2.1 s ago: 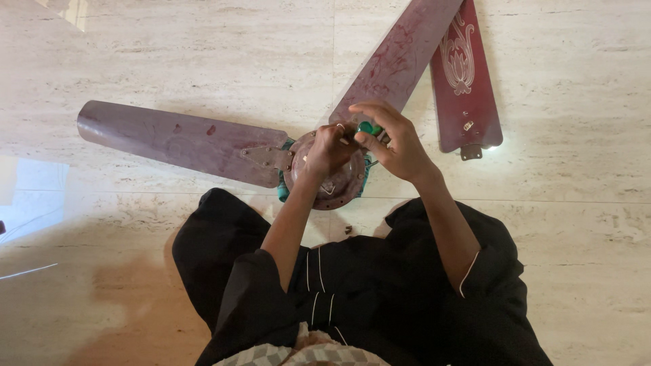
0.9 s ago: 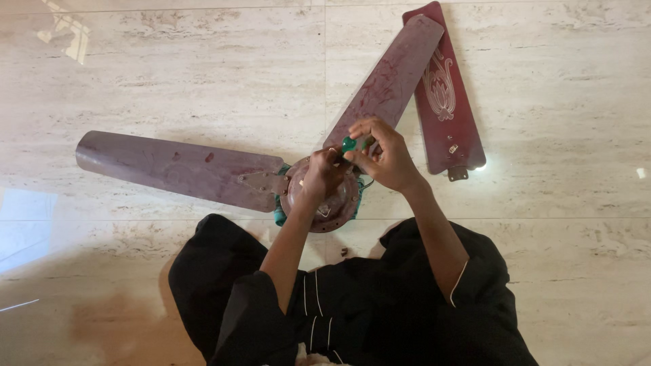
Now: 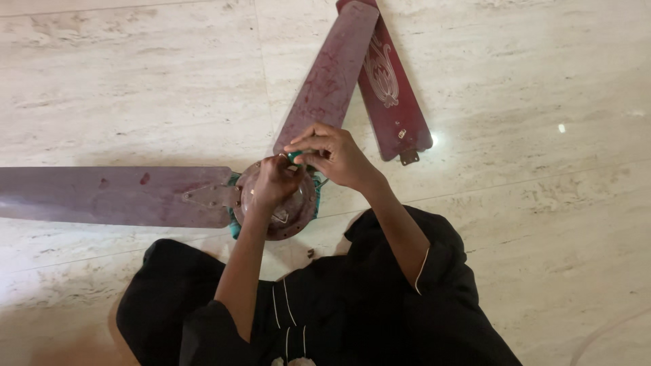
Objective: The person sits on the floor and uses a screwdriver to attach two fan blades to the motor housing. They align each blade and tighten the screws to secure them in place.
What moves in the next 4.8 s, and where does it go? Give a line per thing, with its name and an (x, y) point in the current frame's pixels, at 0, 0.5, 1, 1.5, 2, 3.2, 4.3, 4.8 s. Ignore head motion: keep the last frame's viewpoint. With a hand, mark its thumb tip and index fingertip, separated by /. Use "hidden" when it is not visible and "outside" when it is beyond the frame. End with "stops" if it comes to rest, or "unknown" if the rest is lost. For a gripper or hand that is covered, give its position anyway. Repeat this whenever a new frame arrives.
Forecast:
green and yellow screwdriver: (294, 157) (297, 155) (300, 144) (305, 142) (305, 145) (297, 152) (309, 150) (309, 157)
dusty maroon fan blade: (328, 79) (328, 79) (328, 79) (328, 79) (328, 79) (338, 81) (356, 79) (366, 94)
left hand: (304, 168)/(297, 163) (301, 163)/(297, 153) (306, 157)/(300, 136) (306, 157)/(298, 154) (306, 159)/(305, 147) (309, 157)/(304, 156) (313, 161)/(308, 157) (316, 161)/(314, 147)
right hand: (297, 163)/(288, 151) (295, 153)/(283, 145) (283, 156)/(303, 140) (294, 149)/(292, 146) (303, 153)/(289, 136) (285, 115)/(280, 131) (312, 115)/(307, 133) (340, 121)/(327, 132)

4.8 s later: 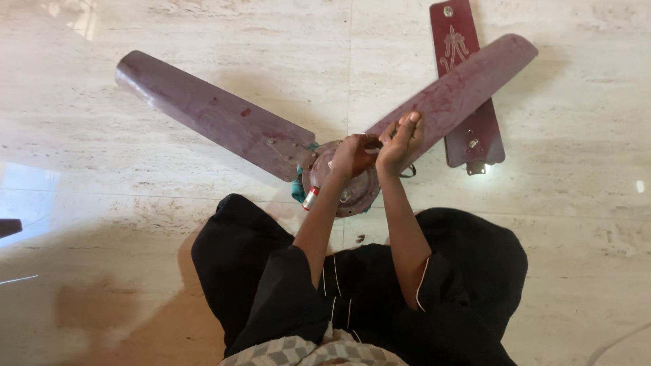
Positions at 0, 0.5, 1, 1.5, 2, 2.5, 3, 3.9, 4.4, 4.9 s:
green and yellow screwdriver: (382, 145) (379, 152) (386, 141) (397, 142) (449, 171) (442, 169) (441, 166) hidden hidden (398, 189)
dusty maroon fan blade: (453, 94) (452, 107) (414, 83) (414, 83) (414, 83) (414, 83) (414, 83) (420, 74) stops
small dark screw: (361, 237) (361, 237) (361, 237) (361, 237) (364, 227) (366, 217) (369, 207) hidden hidden hidden
left hand: (380, 153)/(379, 140) (358, 180)/(369, 161) (353, 167)/(358, 163) (352, 164)/(355, 158) (368, 231)/(383, 225) (360, 233)/(362, 226) (370, 212)/(368, 206) (347, 147)/(351, 141) (346, 145)/(349, 140) (343, 139)/(345, 140)
right hand: (417, 116)/(401, 125) (385, 115)/(380, 132) (406, 101)/(400, 121) (439, 105)/(423, 121) (432, 160)/(438, 170) (424, 157)/(430, 166) (423, 154)/(427, 162) (392, 142)/(392, 158) (394, 145)/(391, 160) (387, 141)/(382, 150)

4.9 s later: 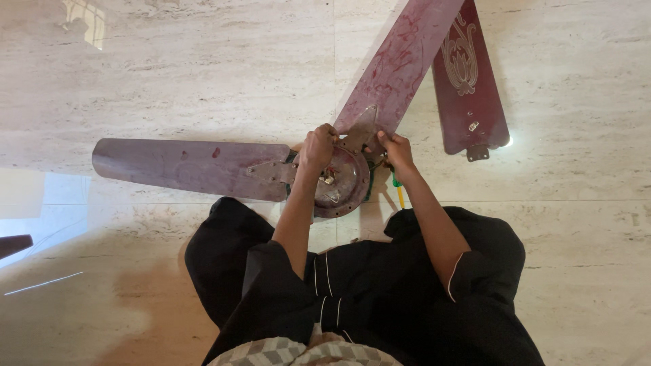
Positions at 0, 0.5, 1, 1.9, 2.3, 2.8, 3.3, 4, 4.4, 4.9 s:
green and yellow screwdriver: (397, 182) (385, 184) (393, 181) (386, 104) (386, 106) (389, 105) (390, 107) (449, 165) stops
dusty maroon fan blade: (397, 63) (398, 64) (399, 60) (393, 54) (396, 54) (402, 52) (410, 55) (402, 63) stops
left hand: (331, 136)/(334, 136) (329, 134)/(333, 137) (334, 136)/(336, 135) (329, 143)/(324, 127) (329, 144)/(326, 131) (329, 144)/(325, 130) (330, 146)/(325, 130) (334, 139)/(341, 136) stops
right hand: (379, 131)/(376, 141) (381, 133)/(376, 138) (386, 127)/(383, 138) (338, 126)/(343, 121) (340, 119)/(347, 119) (342, 118)/(349, 117) (350, 124)/(352, 121) (404, 141)/(408, 135) stops

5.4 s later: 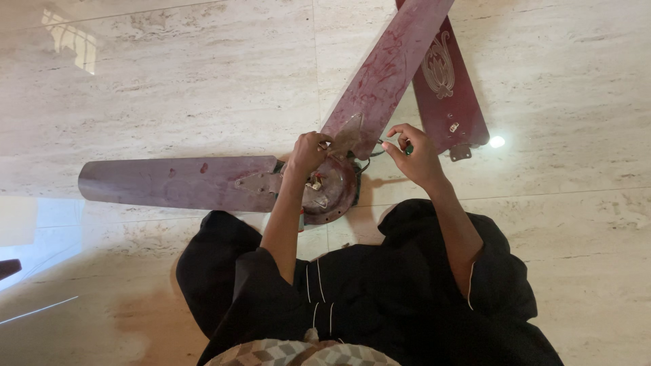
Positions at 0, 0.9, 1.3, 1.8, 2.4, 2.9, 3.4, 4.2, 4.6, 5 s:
green and yellow screwdriver: (409, 149) (403, 150) (373, 146) (359, 152) (357, 152) (356, 151) (332, 136) (323, 136) (327, 134) (330, 134)
dusty maroon fan blade: (384, 73) (386, 71) (388, 64) (388, 63) (388, 64) (389, 62) (391, 61) (399, 53) (395, 54) (399, 50)
right hand: (385, 146)/(390, 137) (390, 155)/(402, 136) (374, 150)/(396, 139) (362, 156)/(380, 149) (358, 158)/(375, 150) (357, 155)/(372, 146) (324, 147)/(330, 132) (334, 132)/(320, 128) (330, 131)/(330, 123) (331, 114)/(339, 107)

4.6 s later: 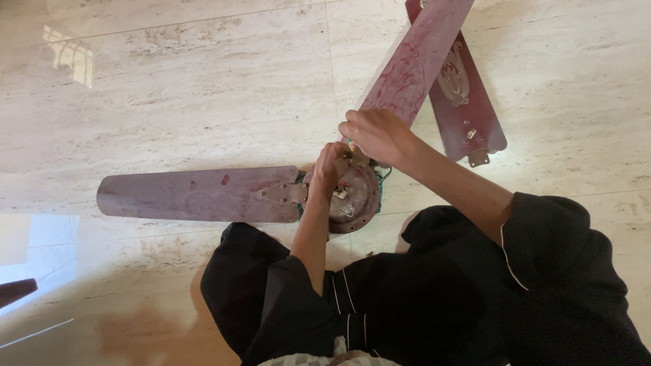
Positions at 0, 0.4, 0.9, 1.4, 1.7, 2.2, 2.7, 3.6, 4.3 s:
left hand: (349, 151)/(352, 152) (349, 154)/(353, 150) (356, 151)/(354, 146) (360, 145)/(353, 140) (358, 145)/(350, 141) (357, 143)/(351, 138) stops
right hand: (355, 142)/(354, 135) (355, 126)/(363, 120) (354, 137)/(356, 126) (349, 132)/(364, 118) (360, 132)/(354, 129) (358, 125)/(357, 115) (360, 123)/(358, 117) (346, 128)/(360, 116) (350, 126)/(359, 112)

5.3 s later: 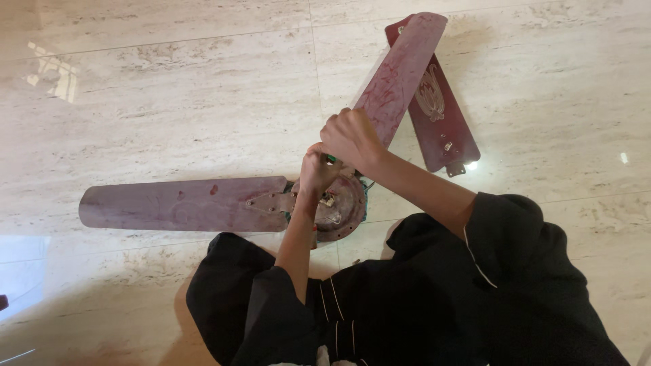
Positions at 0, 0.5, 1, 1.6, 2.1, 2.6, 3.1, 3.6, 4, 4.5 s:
green and yellow screwdriver: (332, 159) (334, 159) (336, 159) (340, 151) (347, 144) (346, 148) (350, 152) (348, 151) stops
dusty maroon fan blade: (395, 85) (392, 94) (389, 92) (392, 91) (386, 90) (390, 93) (389, 92) (385, 92) (386, 95) (385, 98)
right hand: (338, 141)/(350, 142) (343, 143)/(352, 139) (339, 154)/(326, 158) (336, 154)/(325, 142) (341, 163)/(345, 134) (333, 160)/(343, 135) (346, 159)/(350, 144) (343, 159)/(348, 141) (342, 157)/(346, 140) (338, 157)/(343, 140)

